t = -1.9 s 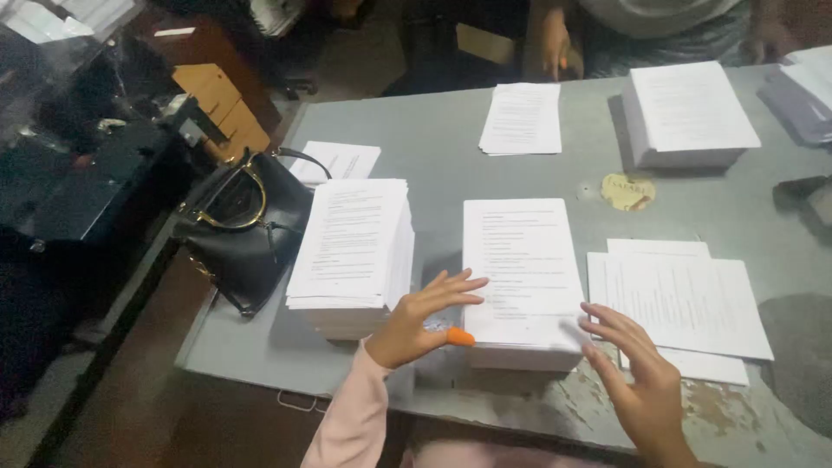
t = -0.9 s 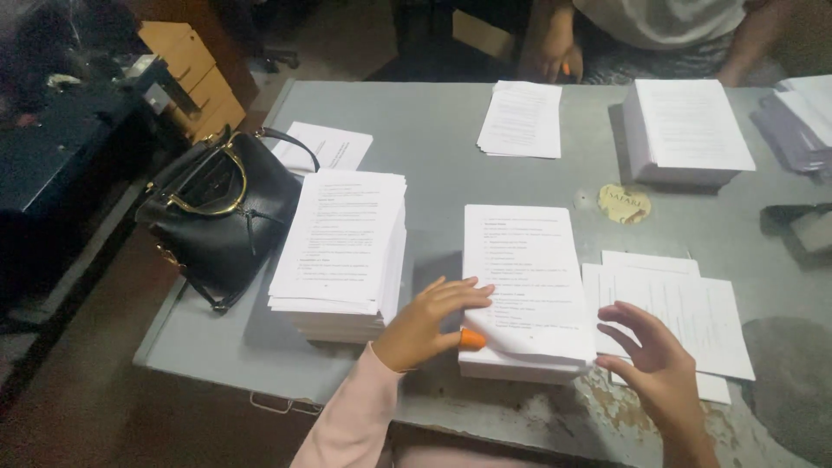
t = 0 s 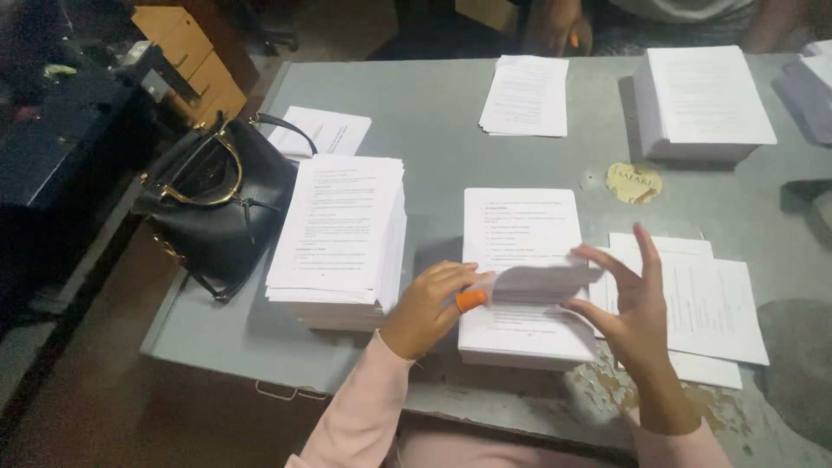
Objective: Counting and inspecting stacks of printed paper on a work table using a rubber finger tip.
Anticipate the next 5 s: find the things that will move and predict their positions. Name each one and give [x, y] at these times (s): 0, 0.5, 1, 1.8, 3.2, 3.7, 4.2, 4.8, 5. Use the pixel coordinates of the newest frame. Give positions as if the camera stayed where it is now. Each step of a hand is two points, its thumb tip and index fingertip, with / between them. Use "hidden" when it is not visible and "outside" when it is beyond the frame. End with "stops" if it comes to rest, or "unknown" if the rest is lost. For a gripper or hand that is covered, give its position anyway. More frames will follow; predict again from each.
left hand: [482, 298]/[491, 287] [489, 362]/[487, 263] [492, 310]/[487, 285] [490, 331]/[499, 298] [662, 376]/[634, 399] [654, 367]/[686, 366] [671, 393]/[685, 389] [408, 411]/[425, 385] [359, 346]/[417, 367]
right hand: [564, 306]/[636, 223] [565, 284]/[571, 273] [593, 281]/[574, 275] [585, 293]/[572, 287] [654, 392]/[626, 352] [644, 377]/[653, 374] [659, 396]/[675, 384] outside/[778, 392] [688, 418]/[661, 376]

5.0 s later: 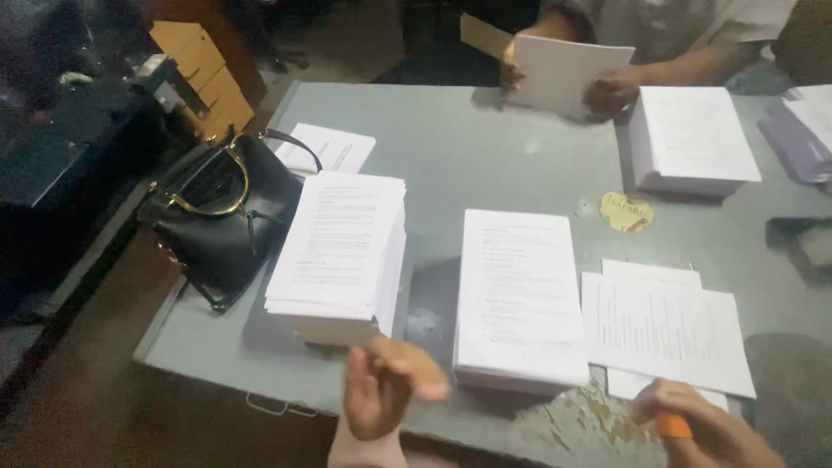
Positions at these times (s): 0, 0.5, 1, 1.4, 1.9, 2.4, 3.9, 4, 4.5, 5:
bundle of printed sheets: [520, 294] [520, 294] [518, 287] [519, 275] stops
left hand: [353, 354]/[408, 376] [497, 333]/[503, 304] [508, 380]/[509, 317] [483, 307]/[500, 300] [482, 305]/[498, 296] [488, 326]/[512, 301] [521, 357]/[509, 305] [467, 317]/[509, 294] [475, 309]/[517, 309] [485, 313]/[510, 304]
right hand: [667, 440]/[642, 397] [561, 363]/[553, 314] [531, 344]/[529, 330] [563, 378]/[552, 330] [592, 363]/[603, 332] [559, 336]/[541, 327] [560, 324]/[548, 307] [574, 340]/[553, 306] [572, 363]/[546, 317] [603, 332]/[554, 303]

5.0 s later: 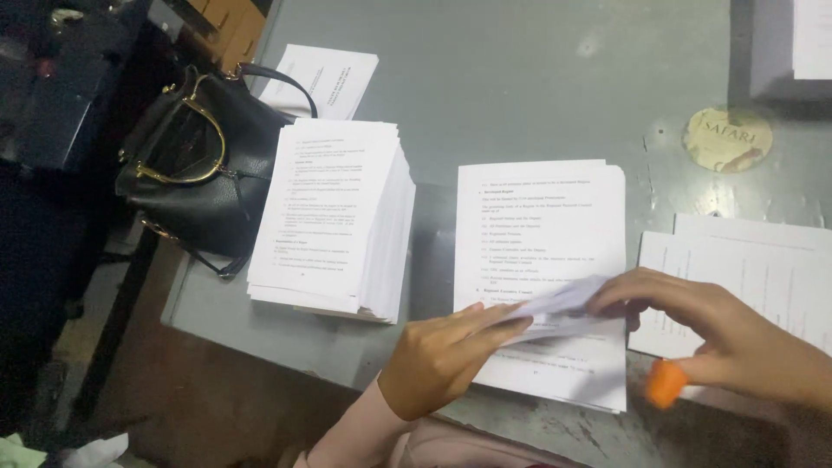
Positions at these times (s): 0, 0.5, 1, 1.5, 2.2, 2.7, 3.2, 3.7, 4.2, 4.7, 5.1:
left hand: [488, 332]/[521, 325] [495, 356]/[528, 337] [532, 399]/[516, 344] [467, 329]/[519, 323] [497, 341]/[523, 325] [470, 335]/[531, 330] [536, 397]/[539, 334] [537, 414]/[532, 327] [520, 370]/[527, 319] [507, 348]/[524, 314] [475, 351]/[518, 315]
right hand: [653, 387]/[589, 314] [593, 375]/[572, 342] [606, 372]/[591, 339] [603, 392]/[576, 302] [615, 408]/[582, 296] [615, 363]/[577, 302] [605, 341]/[589, 306] [599, 337]/[574, 304] [598, 339]/[578, 309] [602, 372]/[571, 308] [626, 362]/[565, 300]

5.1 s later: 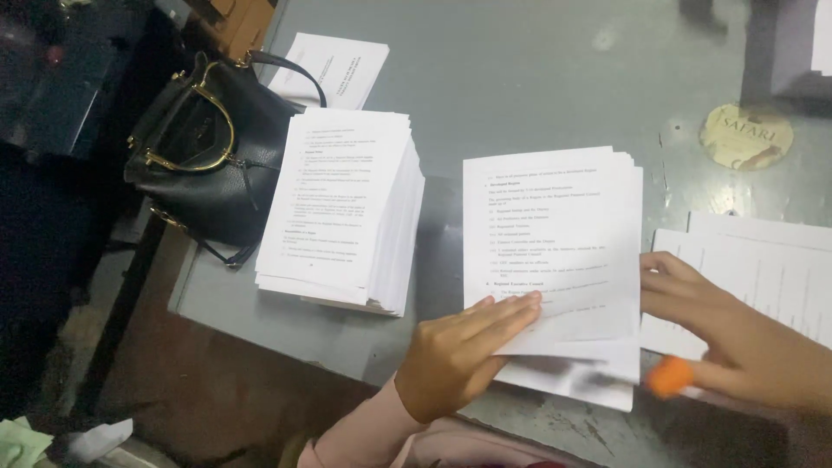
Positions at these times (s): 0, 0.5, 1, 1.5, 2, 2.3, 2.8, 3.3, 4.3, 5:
bundle of printed sheets: [551, 255] [555, 259] [557, 263] [555, 260] [548, 254] [559, 269] outside outside outside outside
left hand: [488, 347]/[534, 311] [545, 411]/[543, 316] [537, 376]/[541, 315] [508, 349]/[540, 316] [485, 346]/[533, 308] [509, 346]/[539, 324] outside/[488, 388] outside outside outside
right hand: [643, 363]/[581, 298] [613, 329]/[604, 311] [616, 336]/[604, 320] [620, 368]/[594, 325] [662, 380]/[625, 308] [619, 432]/[598, 369] outside outside outside outside

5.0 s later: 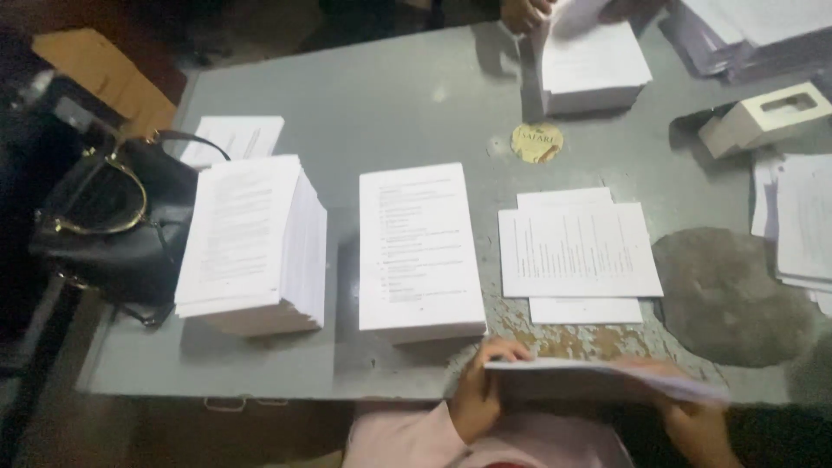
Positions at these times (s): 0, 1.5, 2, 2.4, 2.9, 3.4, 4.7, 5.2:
bundle of printed sheets: [603, 377] [604, 364] [593, 370] [607, 377] [594, 277] [582, 258] [575, 258] [577, 245]
left hand: [506, 368]/[513, 365] [488, 356]/[508, 347] [488, 353]/[512, 351] [500, 362]/[505, 340] [494, 374]/[510, 361] [527, 351]/[535, 323] [532, 347]/[539, 309] [507, 395]/[527, 391]
right hand: [644, 382]/[621, 374] [668, 389]/[672, 369] [661, 386]/[658, 378] [691, 421]/[680, 400] [598, 340]/[591, 335] [577, 314]/[573, 317] [597, 326]/[593, 321] [572, 330]/[555, 320]

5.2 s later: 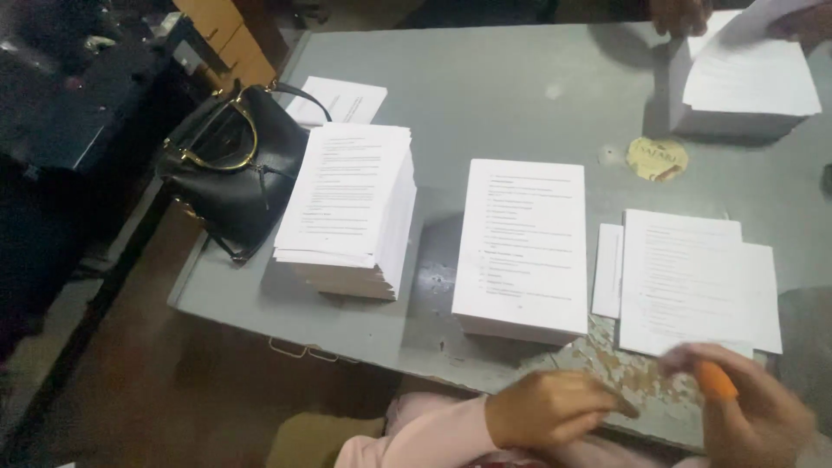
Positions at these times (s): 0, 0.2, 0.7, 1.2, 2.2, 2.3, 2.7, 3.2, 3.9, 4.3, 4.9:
bundle of printed sheets: [523, 243] [523, 243] [531, 235] [528, 230] [529, 230] [530, 227] [528, 231] [528, 231] [528, 236] [528, 227] [527, 233]
left hand: [605, 413]/[630, 415] [513, 319]/[535, 296] [569, 326]/[542, 258] [545, 304]/[539, 257] [559, 324]/[519, 247] [491, 283]/[511, 247] [498, 295]/[525, 253] [501, 294]/[532, 255] [555, 312]/[531, 256] [495, 287]/[528, 256] [503, 292]/[528, 255]
right hand: [700, 365]/[678, 349] [600, 336]/[586, 298] [581, 317]/[552, 270] [557, 292]/[556, 263] [577, 271]/[570, 260] [590, 265]/[593, 243] [569, 299]/[579, 299] [562, 295]/[557, 280] [563, 286]/[553, 271] [575, 321]/[571, 282] [574, 304]/[564, 271]

